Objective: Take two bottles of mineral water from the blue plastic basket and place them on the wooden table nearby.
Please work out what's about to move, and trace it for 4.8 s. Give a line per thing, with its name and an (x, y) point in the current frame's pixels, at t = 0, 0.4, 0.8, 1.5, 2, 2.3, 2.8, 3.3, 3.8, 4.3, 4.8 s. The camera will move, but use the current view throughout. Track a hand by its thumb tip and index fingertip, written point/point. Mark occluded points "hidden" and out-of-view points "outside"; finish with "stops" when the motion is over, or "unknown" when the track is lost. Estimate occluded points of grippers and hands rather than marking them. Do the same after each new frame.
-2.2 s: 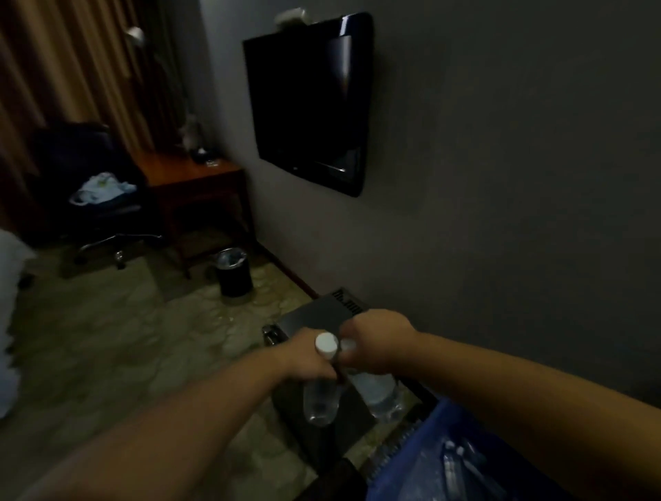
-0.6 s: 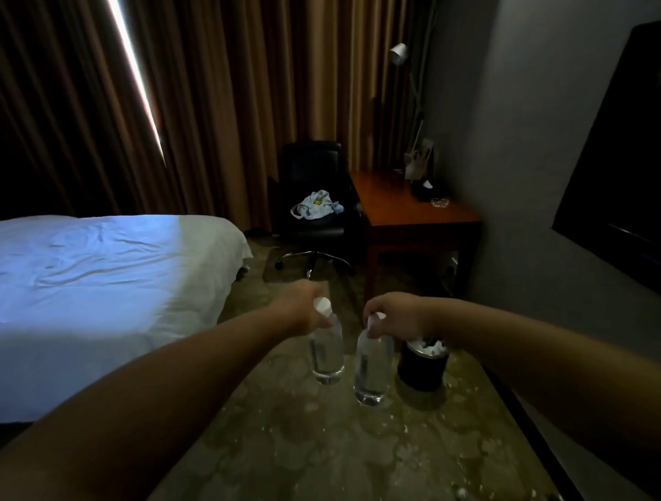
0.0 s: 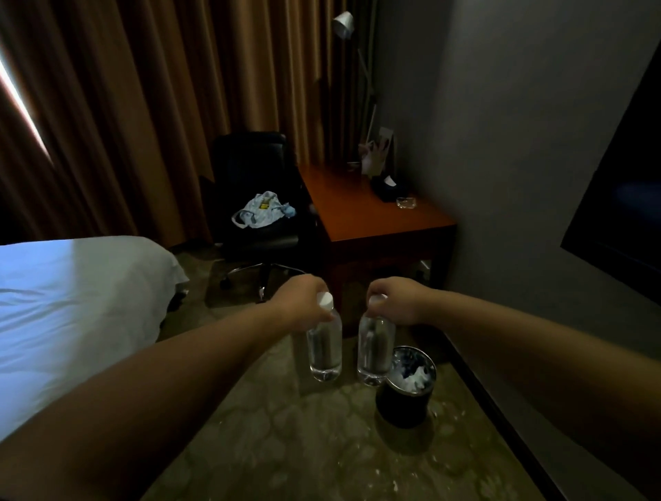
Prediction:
clear water bottle with white cap: (324, 341) (322, 249) (327, 226) (372, 177) (390, 163) (395, 158) (401, 160) (407, 159) (413, 156) (413, 158) (407, 148)
clear water bottle with white cap: (376, 343) (362, 257) (359, 236) (391, 193) (407, 187) (410, 189) (413, 191) (420, 189) (426, 186) (426, 188) (427, 181)
left hand: (337, 313)/(331, 295) (332, 240)/(331, 229) (339, 216)/(334, 210) (379, 178)/(375, 174) (400, 180)/(405, 177) (407, 184)/(413, 184) (415, 184)/(423, 184) (421, 181)/(426, 179) (428, 178)/(431, 179) (428, 180)/(433, 177) (421, 172)/(425, 169)
right hand: (363, 306)/(363, 305) (347, 238)/(354, 232) (351, 215)/(357, 209) (385, 179)/(395, 177) (409, 181)/(418, 179) (417, 186)/(421, 185) (419, 189)/(419, 187) (425, 185)/(428, 185) (431, 182)/(434, 181) (431, 186)/(434, 181) (428, 182)/(443, 176)

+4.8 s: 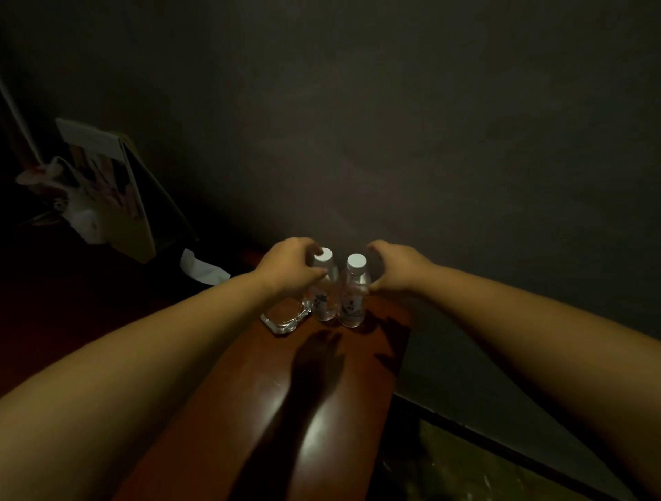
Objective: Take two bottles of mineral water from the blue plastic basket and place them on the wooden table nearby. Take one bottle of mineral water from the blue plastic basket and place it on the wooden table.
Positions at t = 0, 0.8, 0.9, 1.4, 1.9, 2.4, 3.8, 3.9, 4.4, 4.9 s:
clear water bottle with white cap: (324, 288) (501, 423) (501, 423) hidden hidden hidden hidden hidden hidden hidden
left hand: (326, 268)/(321, 247) (658, 442)/(657, 417) outside unknown
right hand: (362, 288)/(368, 244) outside outside unknown

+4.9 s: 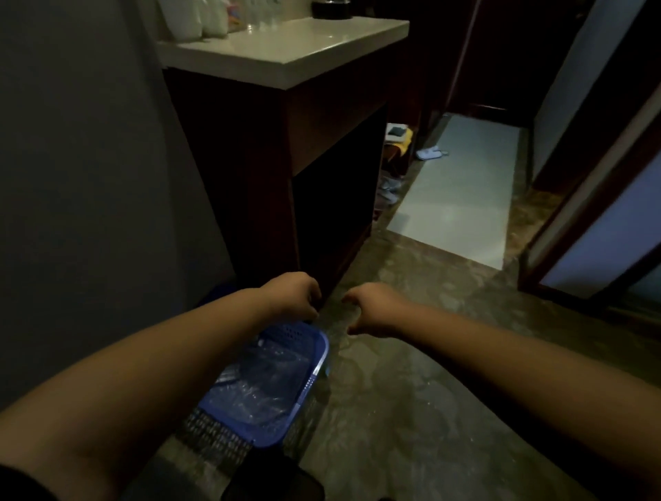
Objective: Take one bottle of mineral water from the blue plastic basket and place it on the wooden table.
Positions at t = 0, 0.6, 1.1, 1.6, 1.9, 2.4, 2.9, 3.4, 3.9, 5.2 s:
clear water bottle with colorful label: (227, 374) (227, 374) (227, 374) (227, 374) (227, 374) (227, 374) (227, 374) (227, 374) (221, 374) (211, 290)
left hand: (318, 313)/(320, 294) (256, 306)/(249, 293) (201, 282)/(195, 275) (218, 296)/(211, 294) (223, 336)/(218, 333) (242, 384)/(236, 382) (254, 383)/(246, 381) (243, 385)/(237, 385) (244, 393)/(239, 392) (185, 372)/(165, 386)
right hand: (345, 329)/(340, 292) (303, 295)/(285, 276) (258, 272)/(237, 263) (257, 277)/(242, 277) (256, 311)/(250, 311) (255, 355)/(250, 354) (260, 353)/(256, 350) (240, 363)/(238, 360) (234, 373)/(234, 368) (214, 288)/(206, 278)

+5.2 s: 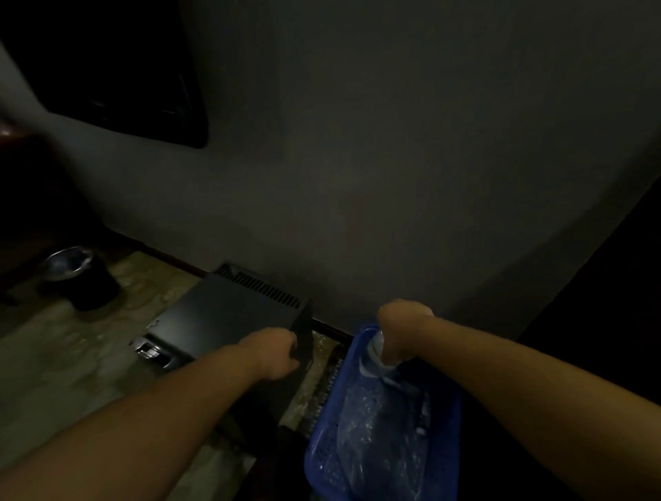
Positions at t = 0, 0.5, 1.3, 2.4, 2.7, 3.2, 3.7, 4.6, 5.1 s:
clear water bottle with colorful label: (378, 354) outside outside outside outside outside outside outside outside
left hand: (299, 362)/(292, 349) outside outside outside outside outside outside outside outside/(10, 138)
right hand: (386, 357)/(394, 344) (22, 438)/(45, 383) outside outside outside outside outside outside outside/(2, 107)

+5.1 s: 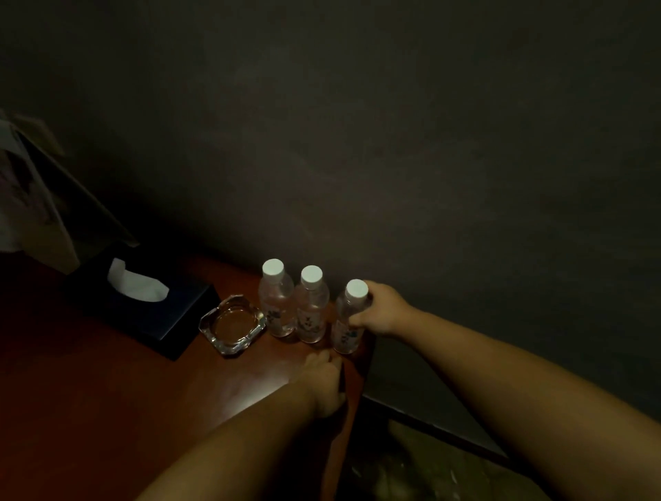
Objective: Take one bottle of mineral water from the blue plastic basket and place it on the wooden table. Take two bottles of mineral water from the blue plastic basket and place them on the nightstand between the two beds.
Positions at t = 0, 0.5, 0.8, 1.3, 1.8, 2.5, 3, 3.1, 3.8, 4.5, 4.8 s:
left hand: (342, 392)/(337, 356) (340, 387)/(334, 354) (338, 380)/(324, 371) (572, 496)/(554, 460) outside unknown
right hand: (348, 324)/(346, 292) (344, 322)/(346, 288) (365, 347)/(370, 309) outside/(634, 487) outside unknown

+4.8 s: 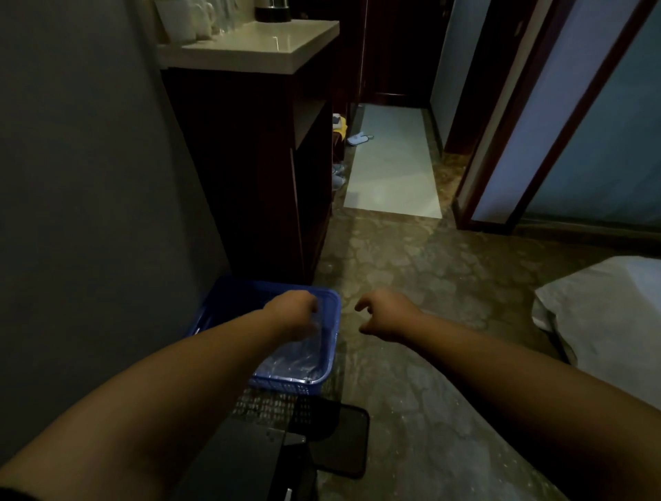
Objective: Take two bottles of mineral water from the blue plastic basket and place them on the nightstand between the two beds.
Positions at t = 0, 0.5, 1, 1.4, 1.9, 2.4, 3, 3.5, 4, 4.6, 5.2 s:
clear water bottle with white label: hidden hidden hidden hidden (256, 317) (256, 317) (256, 317) (256, 317) (256, 317) (250, 335) (245, 357)
left hand: (319, 325)/(318, 315) (340, 267)/(336, 259) (359, 240)/(352, 236) (327, 242)/(321, 242) (273, 238)/(264, 242) (258, 249)/(248, 253) (263, 301)/(254, 305) (271, 353)/(265, 355) (271, 353)/(267, 355) (263, 334)/(255, 333) (255, 347)/(246, 356)
right hand: (358, 325)/(357, 308) (370, 260)/(362, 245) (388, 224)/(378, 219) (349, 221)/(344, 220) (296, 212)/(286, 213) (275, 224)/(258, 226) (275, 278)/(268, 278) (275, 323)/(270, 321) (267, 325)/(263, 326) (246, 334)/(246, 333) (237, 341)/(225, 337)

